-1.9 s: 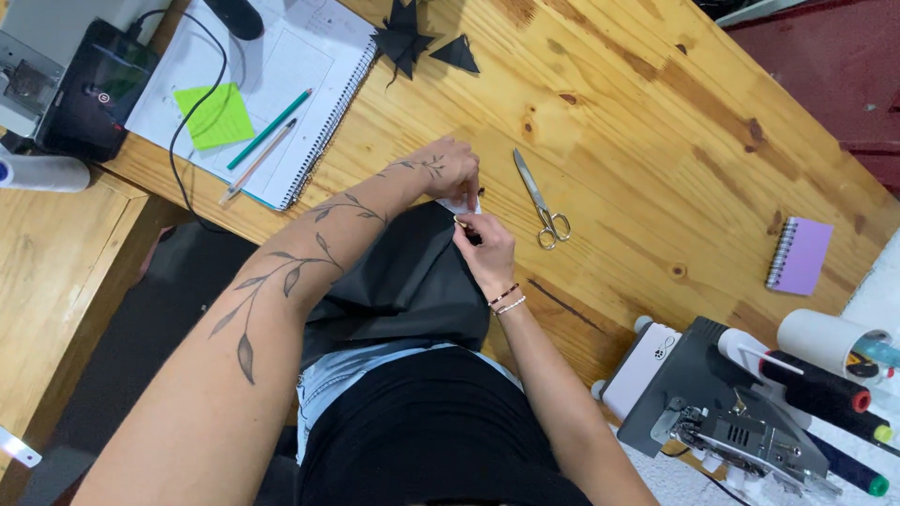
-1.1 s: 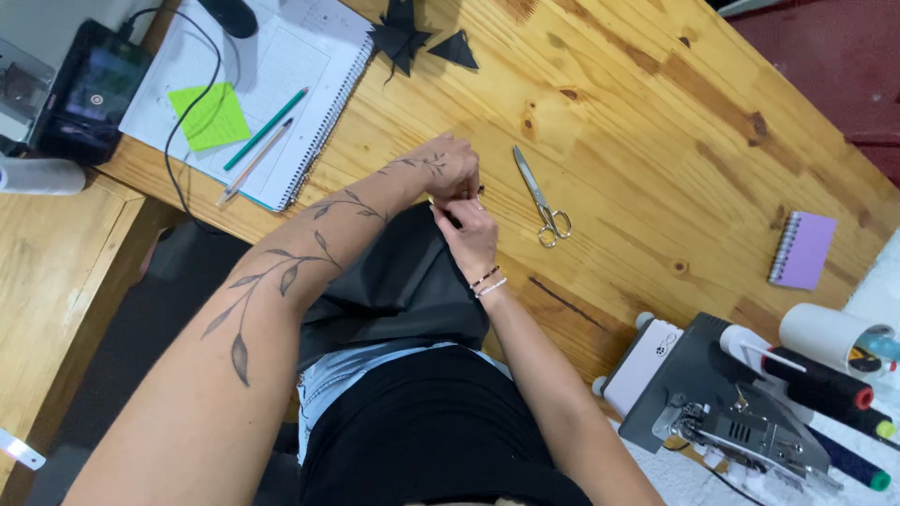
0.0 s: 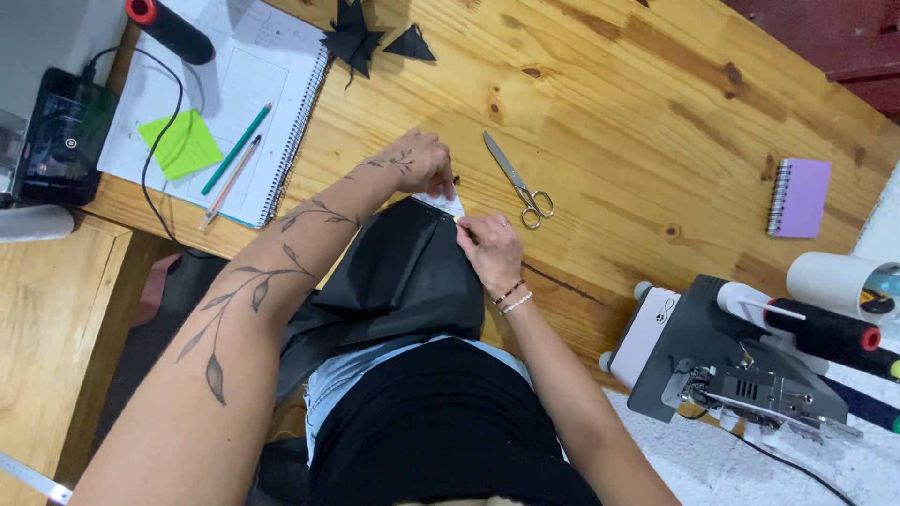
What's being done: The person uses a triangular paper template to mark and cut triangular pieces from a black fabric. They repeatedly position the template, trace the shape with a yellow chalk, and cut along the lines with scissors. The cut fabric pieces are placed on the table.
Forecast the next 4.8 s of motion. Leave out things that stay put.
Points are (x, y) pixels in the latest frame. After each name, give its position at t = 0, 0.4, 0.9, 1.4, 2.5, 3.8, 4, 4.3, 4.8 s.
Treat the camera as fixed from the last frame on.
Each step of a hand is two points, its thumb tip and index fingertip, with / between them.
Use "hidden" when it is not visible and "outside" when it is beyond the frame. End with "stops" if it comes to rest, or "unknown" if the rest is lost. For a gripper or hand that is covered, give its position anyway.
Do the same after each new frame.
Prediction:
black fabric: (397, 281) (407, 275) (414, 274) (418, 287) (415, 286) (412, 291) (411, 290) (413, 280) (419, 280)
white triangular paper template: (444, 202) (452, 189) (429, 134) stops
yellow chalk: (457, 221) (503, 241) (509, 250) stops
metal scissors: (522, 190) (522, 190) (520, 183) (513, 243) (497, 236) (477, 229) (477, 225) (520, 188) (524, 190)
black fabric triangle: hidden hidden hidden hidden hidden hidden (433, 201) (433, 201) (402, 171)
left hand: (438, 195)/(451, 195) (441, 182)/(453, 185) (445, 234)/(430, 212) (444, 248)/(439, 246) (431, 235)/(432, 231) (431, 242)/(426, 242) (431, 239)/(428, 238) (431, 199)/(429, 217) (419, 177)/(402, 169)
right hand: (460, 226)/(459, 224) (504, 250)/(507, 242) (532, 217)/(539, 204) (520, 281)/(539, 259) (509, 271)/(532, 255) (478, 258)/(510, 244) (483, 252)/(510, 242) (514, 217)/(536, 220) (535, 223)/(540, 211)

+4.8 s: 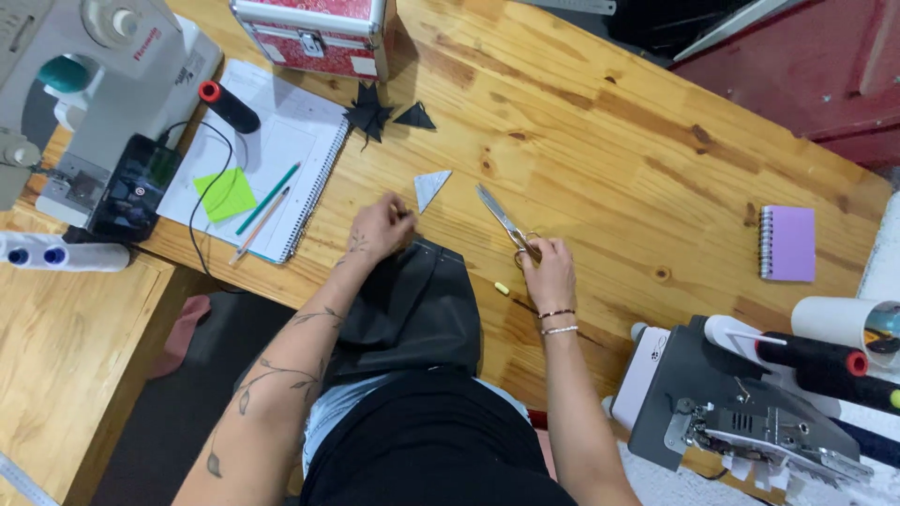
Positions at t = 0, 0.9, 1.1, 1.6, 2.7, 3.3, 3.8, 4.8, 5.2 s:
black fabric: (415, 312) (382, 317) (389, 316) (368, 345) (335, 433) (326, 447) (304, 422) (347, 394) (398, 327)
black fabric triangle: (402, 214) (378, 146) stops
left hand: (417, 218)/(403, 212) (391, 294)/(385, 263) (392, 285)/(381, 264) (308, 355)/(312, 320) (257, 489)/(273, 433) outside/(226, 496) (218, 478)/(229, 445) (353, 355)/(352, 342) (388, 272)/(383, 265)
right hand: (521, 259)/(526, 249) (389, 346)/(390, 309) (364, 359)/(355, 355) (412, 290)/(410, 280) (300, 483)/(301, 480) (336, 473)/(343, 465) (276, 496)/(275, 481) (436, 365)/(432, 370) (467, 290)/(466, 293)

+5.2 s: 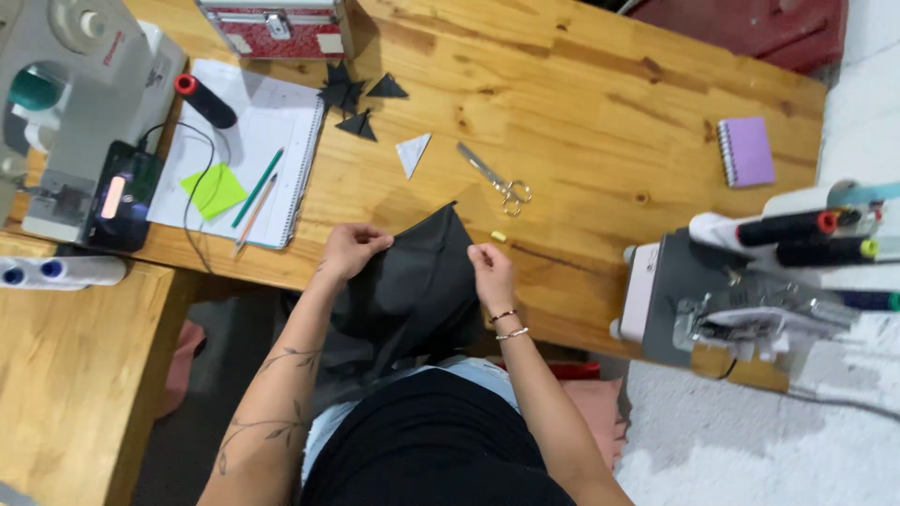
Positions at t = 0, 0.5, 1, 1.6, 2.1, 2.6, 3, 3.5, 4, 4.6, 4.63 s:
black fabric: (411, 295) (415, 270) (398, 274) (389, 282) (397, 280) (402, 281) (394, 282) stops
white triangular paper template: (411, 152) (411, 152) (411, 152) (409, 155) (424, 160) (433, 214) (433, 207) stops
left hand: (393, 240)/(386, 236) (381, 224)/(375, 224) (446, 242)/(447, 206) (449, 252)/(447, 207) (430, 223)/(430, 203) (427, 227)/(410, 202) (427, 226)/(429, 215) (434, 237)/(430, 214) (432, 238)/(429, 215) (432, 240)/(440, 220) (431, 240)/(440, 220)
right hand: (471, 246)/(470, 250) (452, 229)/(459, 232) (450, 230)/(460, 232) (416, 164)/(407, 139) (437, 169)/(438, 162) (446, 222)/(449, 213) stops

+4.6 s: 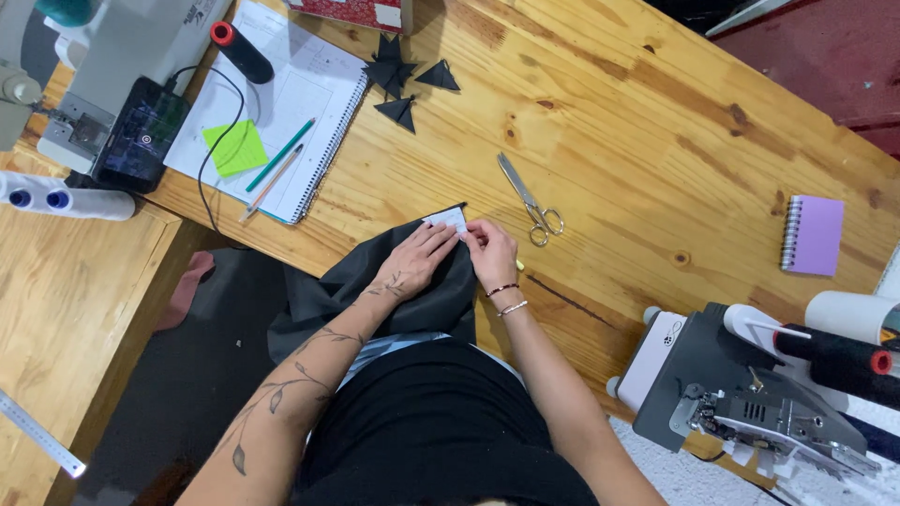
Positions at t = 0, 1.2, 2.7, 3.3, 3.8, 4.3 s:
black fabric: (394, 292) (395, 293) (396, 294) (397, 294) (413, 290) (414, 285)
left hand: (443, 256)/(458, 237) (441, 255)/(460, 236) (443, 255)/(461, 235) (444, 246)/(461, 234) (451, 220)/(460, 230) (451, 222)/(460, 227)
right hand: (462, 234)/(465, 226) (465, 238)/(453, 211) (467, 235)/(456, 206) (468, 231)/(455, 207) (468, 233)/(460, 207) (517, 263)/(526, 249)

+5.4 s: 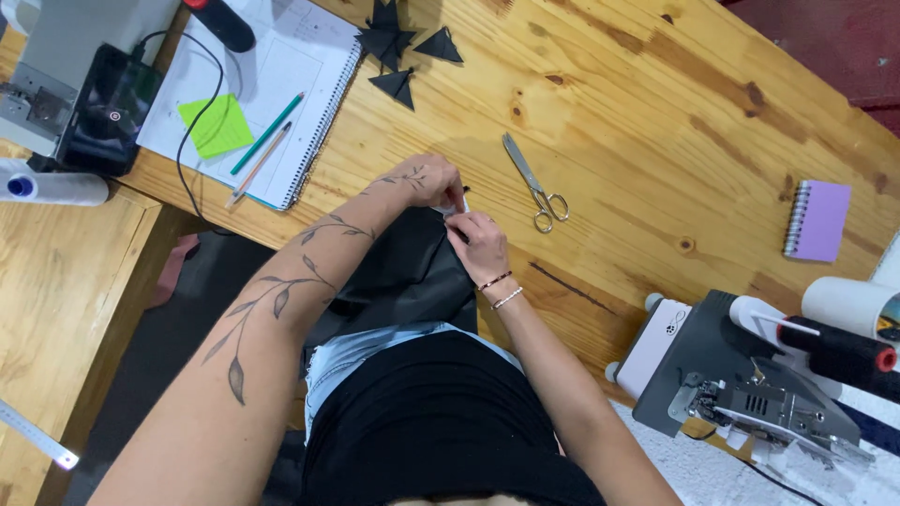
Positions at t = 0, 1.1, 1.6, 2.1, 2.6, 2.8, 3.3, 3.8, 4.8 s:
white triangular paper template: (454, 205) (457, 213) (458, 210) (462, 208) (412, 137) stops
yellow chalk: (447, 218) (476, 224) (458, 223) (508, 232) (511, 248) stops
metal scissors: (537, 190) (537, 190) (537, 190) (537, 190) (535, 188) (532, 195) (523, 256) (513, 248) (511, 246)
left hand: (451, 206)/(464, 207) (449, 207)/(461, 208) (448, 207)/(461, 208) (450, 203)/(463, 203) (439, 198)/(432, 187) (455, 241)/(450, 223) (464, 259)/(459, 256) (457, 246)/(454, 243) (454, 245)/(452, 242)
right hand: (449, 226)/(447, 223) (473, 228)/(472, 222) (461, 231)/(458, 226) (507, 238)/(508, 230) (547, 220)/(553, 210) (549, 222)/(550, 214) (530, 295)/(538, 275) (523, 286)/(536, 269) (522, 283)/(543, 270)

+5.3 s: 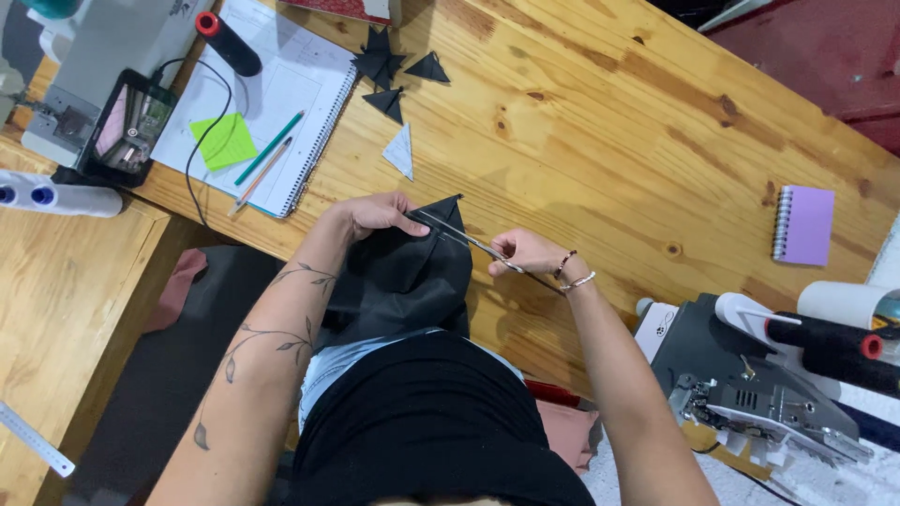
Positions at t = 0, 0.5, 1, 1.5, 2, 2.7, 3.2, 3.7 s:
black fabric: (401, 278) (399, 280) (398, 279) (399, 278) (398, 281) (362, 299) (334, 355) (268, 411)
metal scissors: (478, 245) (478, 244) (477, 243) (481, 231) (513, 200) (506, 206) stops
left hand: (433, 243)/(432, 240) (430, 238)/(431, 235) (430, 238)/(431, 232) (431, 238)/(432, 231) (406, 243)/(403, 238) (395, 249)/(394, 242) (301, 410)/(297, 302) (229, 412)/(245, 376)
right hand: (484, 274)/(505, 262) (486, 276)/(512, 263) (486, 277)/(514, 263) (483, 258)/(508, 252) (516, 230)/(523, 225) (367, 308)/(367, 284) (342, 331)/(337, 331) (304, 395)/(294, 364)

